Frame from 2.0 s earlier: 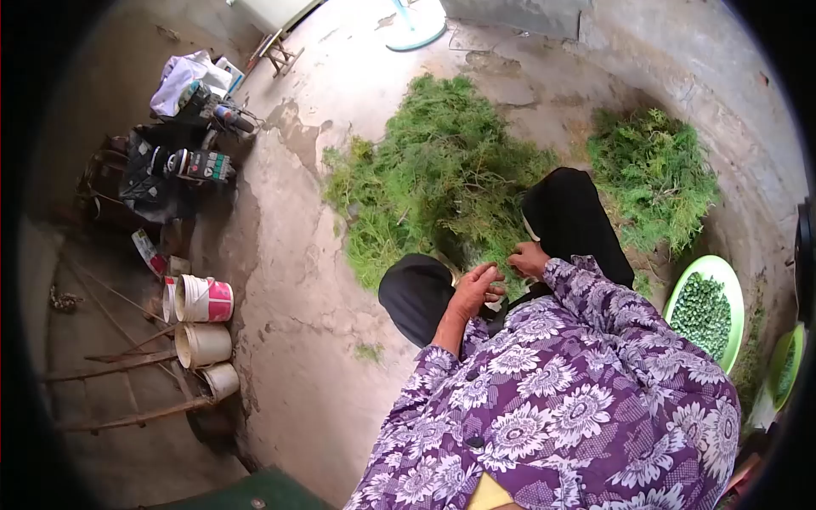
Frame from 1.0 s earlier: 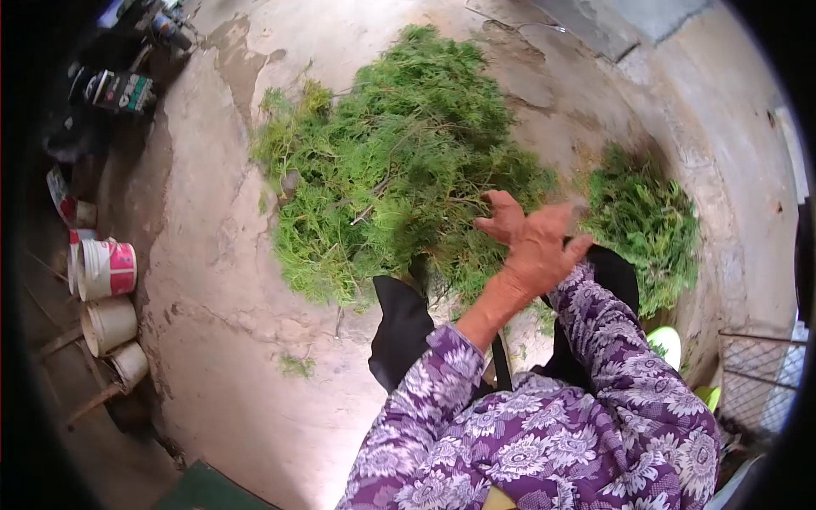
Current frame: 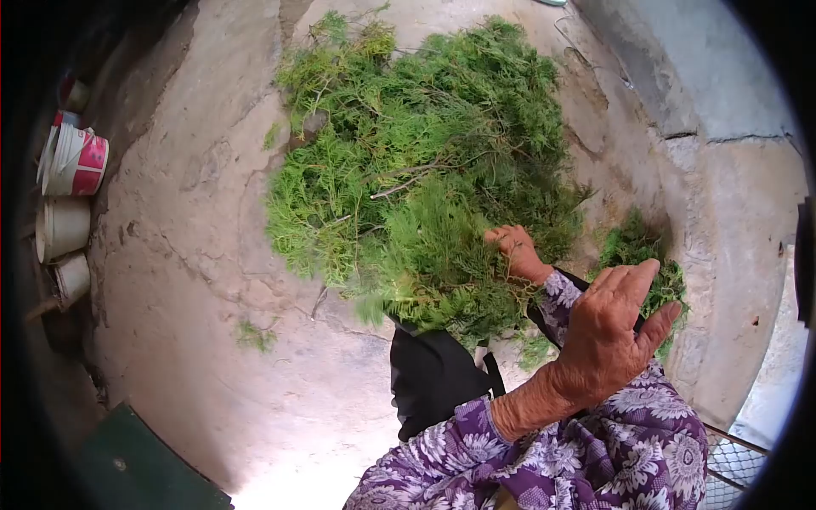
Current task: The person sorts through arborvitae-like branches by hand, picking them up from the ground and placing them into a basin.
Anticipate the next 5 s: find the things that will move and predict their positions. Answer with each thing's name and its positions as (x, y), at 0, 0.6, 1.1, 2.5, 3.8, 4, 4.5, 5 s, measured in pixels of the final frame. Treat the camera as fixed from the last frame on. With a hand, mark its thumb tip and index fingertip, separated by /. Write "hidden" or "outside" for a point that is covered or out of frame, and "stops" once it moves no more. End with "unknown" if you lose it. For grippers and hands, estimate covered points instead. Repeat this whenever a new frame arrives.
light green arborvitae branch bunch: (440, 249) (437, 174) (407, 183) hidden hidden hidden hidden hidden
leafy green arborvitae branch bunch: hidden hidden hidden (489, 222) (448, 202) (448, 202) (450, 204) (496, 165)
left hand: (673, 307)/(652, 262) (669, 321)/(652, 263) (656, 327)/(631, 263) (666, 332)/(647, 268) (662, 330)/(645, 265) (662, 327)/(645, 264) (670, 329)/(653, 269) (618, 275)/(611, 246)
right hand: (494, 245)/(483, 230) (494, 168)/(490, 151) (464, 193)/(434, 139) (495, 254)/(499, 222) (482, 217)/(466, 163) (480, 225)/(467, 170) (480, 224)/(471, 176) (530, 219)/(539, 190)

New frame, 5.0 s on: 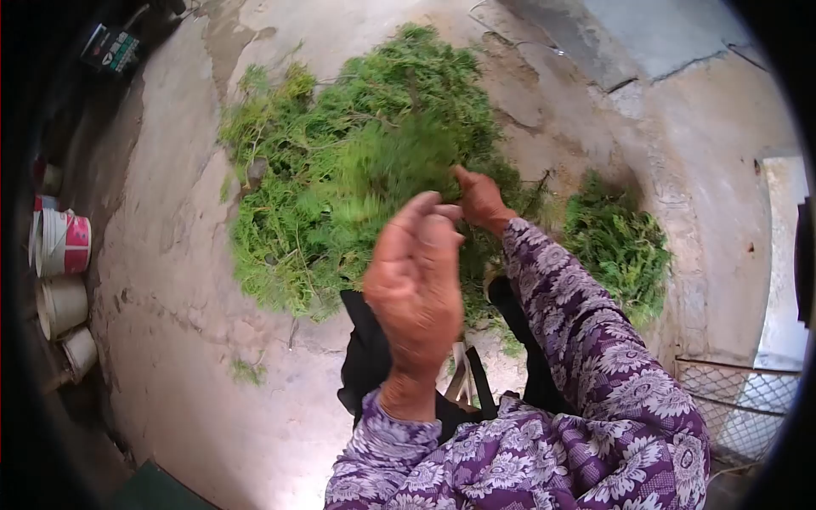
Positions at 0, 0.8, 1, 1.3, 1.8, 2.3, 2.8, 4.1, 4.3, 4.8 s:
leafy green arborvitae branch bunch: (402, 163) (730, 243) (723, 271) (706, 255) (642, 242) (625, 244) hidden hidden hidden hidden
dark green arborvitae branch bunch: hidden hidden hidden hidden hidden hidden (533, 231) (510, 284) (587, 299) (676, 290)
left hand: (431, 219)/(438, 196) (470, 185)/(477, 181) (518, 179)/(513, 176) (550, 179)/(539, 180) (536, 188)/(524, 190) (534, 187)/(524, 194) (451, 131)/(463, 142) (342, 157)/(375, 160) (372, 155)/(399, 161) (425, 152)/(447, 159)
right hand: (448, 203)/(450, 174) (710, 282)/(717, 269) (705, 300)/(706, 302) (694, 278)/(694, 280) (639, 254)/(654, 257) (640, 254)/(659, 254) (555, 214)/(563, 189) (545, 291)/(546, 269) (592, 284)/(594, 253) (677, 286)/(668, 283)

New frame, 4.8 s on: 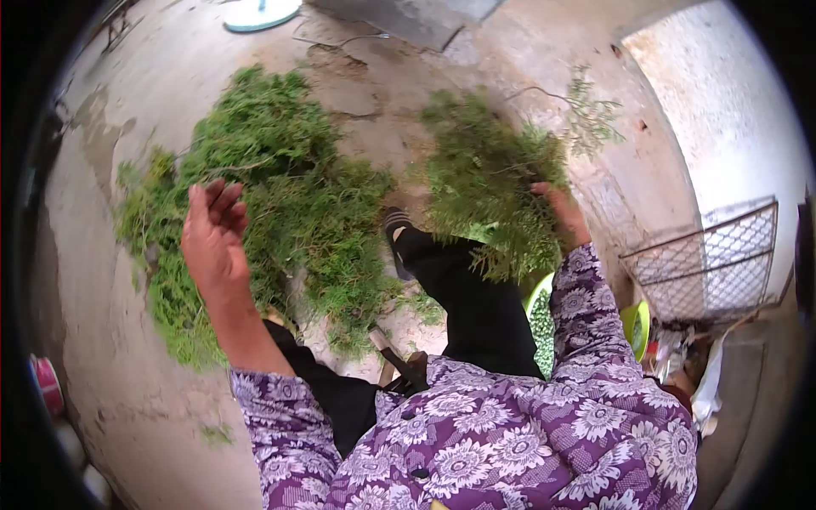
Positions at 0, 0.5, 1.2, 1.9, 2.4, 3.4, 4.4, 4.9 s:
dark green arborvitae branch bunch: (510, 185) (613, 153) (542, 163) (399, 169) hidden hidden hidden hidden
left hand: (195, 188)/(219, 184) (263, 174)/(282, 178) (274, 174)/(294, 182) (175, 215)/(206, 206) (183, 217)/(216, 204) (205, 220)/(246, 201) (249, 202)/(295, 188) (278, 253)/(287, 213)
right hand: (542, 185)/(536, 188) (609, 183)/(616, 184) (539, 211)/(554, 200) (353, 264)/(370, 242) (292, 224)/(297, 222) (324, 276)/(326, 261) (318, 256)/(347, 259) (338, 295)/(364, 302)

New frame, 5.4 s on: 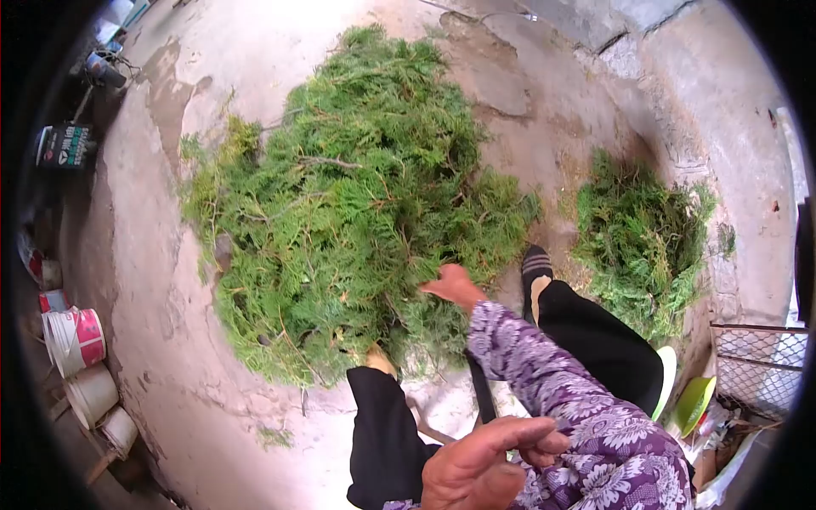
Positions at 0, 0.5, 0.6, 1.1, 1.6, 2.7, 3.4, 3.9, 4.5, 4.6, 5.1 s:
large arborvitae branch bunch: hidden hidden hidden (438, 259) (430, 252) (432, 263) (445, 279) (446, 271) (468, 268) (463, 270) (448, 270)
left hand: (499, 477)/(536, 421) (497, 448)/(530, 408) (497, 460)/(535, 405) (481, 482)/(523, 428) outside/(496, 457) outside/(497, 477) outside/(482, 475) outside/(468, 473) outside/(450, 478) outside/(444, 473) outside/(425, 474)
right hand: (422, 287)/(440, 287) (466, 228)/(500, 209) (451, 236)/(487, 209) (459, 246)/(470, 223) (439, 274)/(468, 228) (473, 281)/(471, 251) (467, 281)/(491, 247) (451, 274)/(463, 258) (483, 299)/(496, 299) (468, 304)/(483, 309) (417, 317)/(452, 299)

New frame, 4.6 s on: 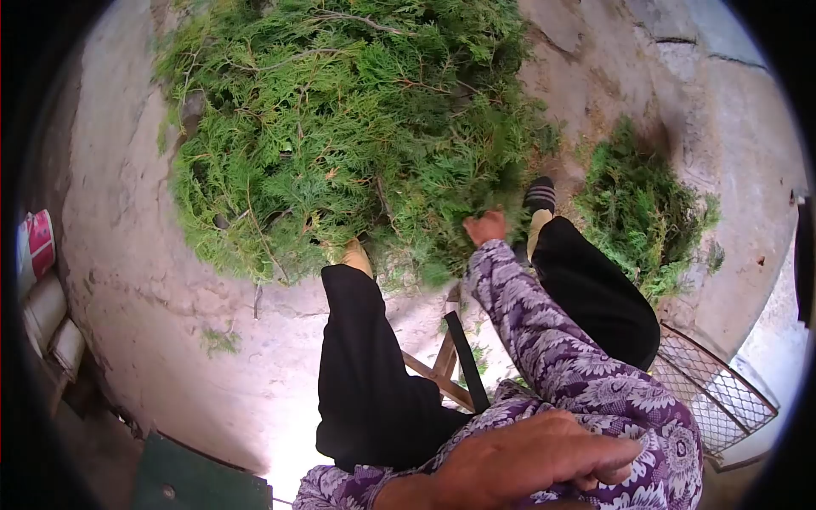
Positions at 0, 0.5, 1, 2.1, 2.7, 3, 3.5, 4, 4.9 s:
large arborvitae branch bunch: (465, 178) (454, 173) (450, 183) (680, 203) (731, 257) (675, 224) (665, 231) (659, 208) (659, 208)
left hand: outside/(618, 456) outside/(592, 463) outside/(550, 492) (605, 376)/(626, 322) (621, 226)/(605, 227) (614, 207)/(583, 218) (642, 259)/(615, 259) (633, 293)/(609, 284) (616, 280)/(584, 271)
right hand: (463, 216)/(476, 225) (410, 217)/(451, 205) (451, 215)/(464, 206) (656, 218)/(646, 201) (703, 261)/(704, 274) (648, 233)/(649, 250) (664, 256)/(664, 269) (683, 252)/(694, 266) (540, 128)/(549, 113)

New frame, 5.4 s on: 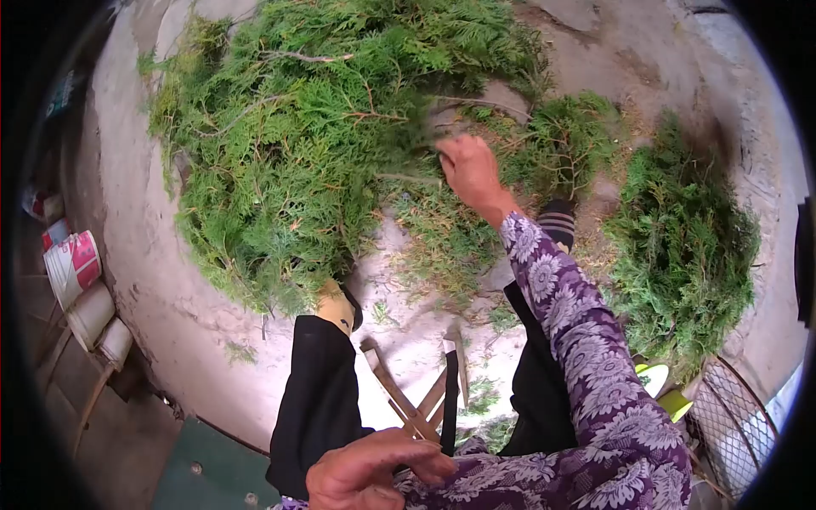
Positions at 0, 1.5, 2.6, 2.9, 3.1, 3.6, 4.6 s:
arborvitae branch with bare stem: (561, 138) (534, 144) hidden hidden hidden hidden hidden
small arborvitae sprig: hidden hidden (254, 198) (243, 221) hidden hidden hidden
left hand: (386, 497)/(424, 441) outside/(365, 478) (260, 201)/(251, 195) (277, 261)/(271, 259) (338, 347)/(325, 339) (353, 368)/(355, 347) (246, 333)/(255, 337)
right hand: (445, 157)/(442, 146) (517, 151)/(536, 143) (362, 377)/(373, 342) (376, 336)/(385, 315) (365, 339)/(381, 325) (374, 357)/(378, 357) (329, 384)/(354, 370)

